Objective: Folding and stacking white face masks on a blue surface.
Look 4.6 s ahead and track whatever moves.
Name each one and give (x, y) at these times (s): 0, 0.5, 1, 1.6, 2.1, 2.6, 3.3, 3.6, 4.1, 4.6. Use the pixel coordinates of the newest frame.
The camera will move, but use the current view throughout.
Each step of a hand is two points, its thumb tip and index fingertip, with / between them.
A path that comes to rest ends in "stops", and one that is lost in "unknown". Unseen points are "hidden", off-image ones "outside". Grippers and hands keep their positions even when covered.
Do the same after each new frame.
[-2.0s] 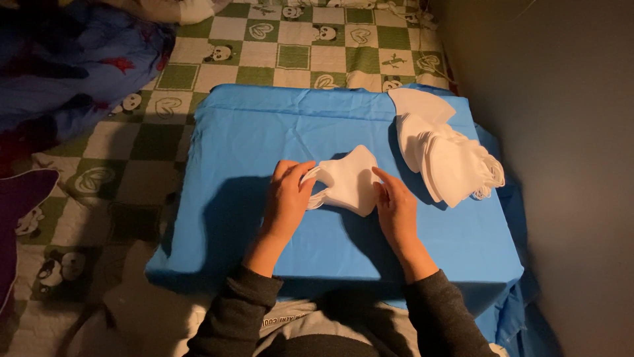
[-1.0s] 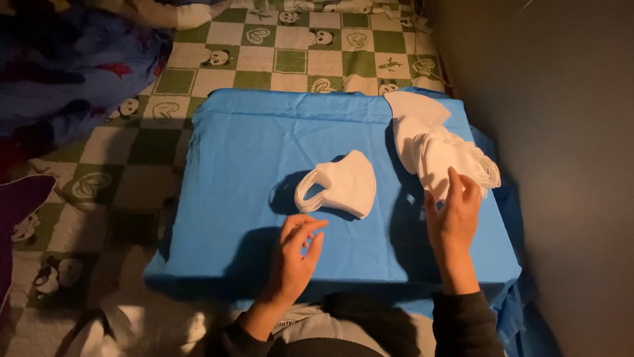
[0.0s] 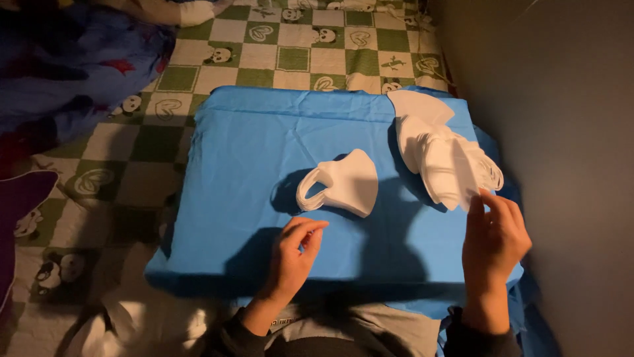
stack of white face masks: (346, 183) (346, 183) (346, 183) (345, 186) (350, 186) (350, 186) (350, 186) (350, 186) (350, 186) (359, 182)
white face mask: (466, 176) (375, 191) (353, 179) (346, 181) (351, 181) (351, 181) (351, 181) hidden hidden hidden
white face mask: (446, 172) (446, 172) (446, 172) (446, 172) (446, 172) (460, 171) (387, 217) (356, 182) (347, 180) hidden
left hand: (321, 235)/(326, 227) (336, 201)/(331, 173) (315, 174)/(317, 160) (316, 181)/(316, 165) (313, 193)/(304, 171) (345, 256)/(350, 242) (345, 220)/(342, 195) (321, 175)/(321, 162) (327, 170)/(312, 153) (350, 181)/(333, 169)
right hand: (475, 201)/(479, 192) (407, 207)/(408, 196) (381, 190)/(387, 168) (373, 193)/(371, 178) (408, 189)/(417, 167) (433, 200)/(444, 177) (421, 232)/(414, 220) (387, 189)/(394, 166) (374, 183)/(389, 164) (359, 192)/(378, 170)

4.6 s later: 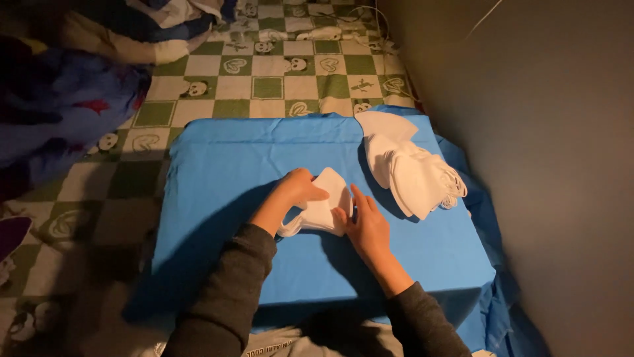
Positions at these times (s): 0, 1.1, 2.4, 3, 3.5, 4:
stack of white face masks: (323, 205) (321, 236) (309, 233) (318, 233) (311, 236) (315, 237)
left hand: (329, 198)/(312, 188) (318, 247)/(315, 221) (327, 246)/(322, 217) (323, 250)/(319, 220) (319, 251)/(309, 224) (316, 249)/(313, 225)
right hand: (336, 210)/(354, 186) (334, 262)/(342, 220) (334, 260)/(339, 213) (338, 270)/(348, 221) (361, 267)/(370, 216) (335, 282)/(340, 230)

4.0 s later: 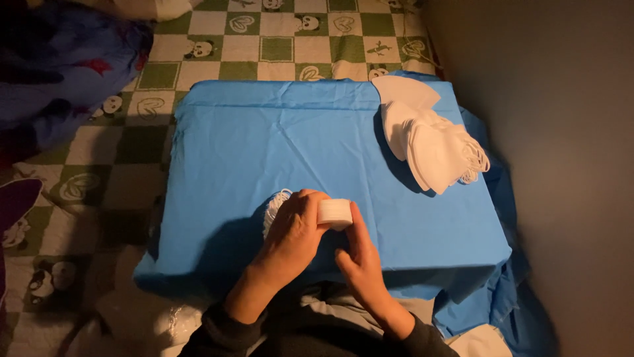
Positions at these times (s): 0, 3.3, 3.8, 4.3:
stack of white face masks: (328, 212) (353, 207) stops
left hand: (328, 225)/(325, 200) (284, 233)/(288, 220) stops

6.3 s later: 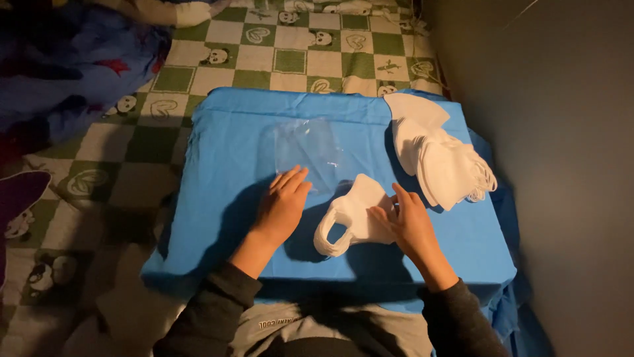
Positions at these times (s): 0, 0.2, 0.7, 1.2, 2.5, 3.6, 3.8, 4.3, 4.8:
stack of white face masks: (359, 213) (358, 212) (364, 220) (337, 219) (334, 211) (320, 208) (321, 206) (328, 194) (330, 174)
clear plastic bag: (307, 156) (305, 152) (310, 152) (327, 158) (329, 158) (320, 165) (323, 162) (324, 160) (326, 157)
left hand: (309, 184)/(307, 185) (316, 193)/(313, 185) (300, 170)/(307, 157) (319, 187)/(326, 177) (326, 197)/(296, 167) (299, 193)/(295, 176) (300, 196)/(301, 170) (304, 197)/(302, 168) (300, 197)/(300, 177)
right hand: (376, 207)/(397, 184) (378, 211)/(390, 189) (375, 217)/(387, 208) (354, 209)/(352, 178) (350, 199)/(347, 185) (343, 213)/(327, 183) (345, 207)/(324, 181) (348, 195)/(333, 171) (344, 192)/(338, 171)

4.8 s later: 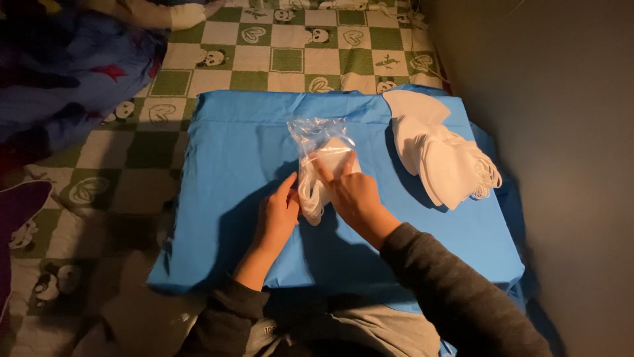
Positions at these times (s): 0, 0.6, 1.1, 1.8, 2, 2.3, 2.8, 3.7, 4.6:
stack of white face masks: (326, 174) (319, 165) (310, 163) (308, 159) (314, 167) (316, 169) (316, 168) (314, 179) (314, 179)
clear plastic bag: (322, 156) (312, 164) (310, 172) (304, 170) (309, 174) (311, 175) (312, 175) (312, 187) (312, 180)
left hand: (296, 198)/(296, 177) (298, 211)/(286, 180) (286, 216)/(277, 182) (288, 177)/(288, 155) (296, 203)/(271, 167) (314, 199)/(310, 156) (333, 195)/(322, 157) (298, 216)/(302, 208) (290, 202)/(277, 197)
right hand: (341, 192)/(334, 170) (317, 183)/(300, 151) (324, 197)/(315, 177) (329, 182)/(320, 158) (329, 194)/(324, 169) (299, 250)/(310, 214) (298, 260)/(314, 218) (350, 221)/(339, 216) (343, 199)/(346, 200)

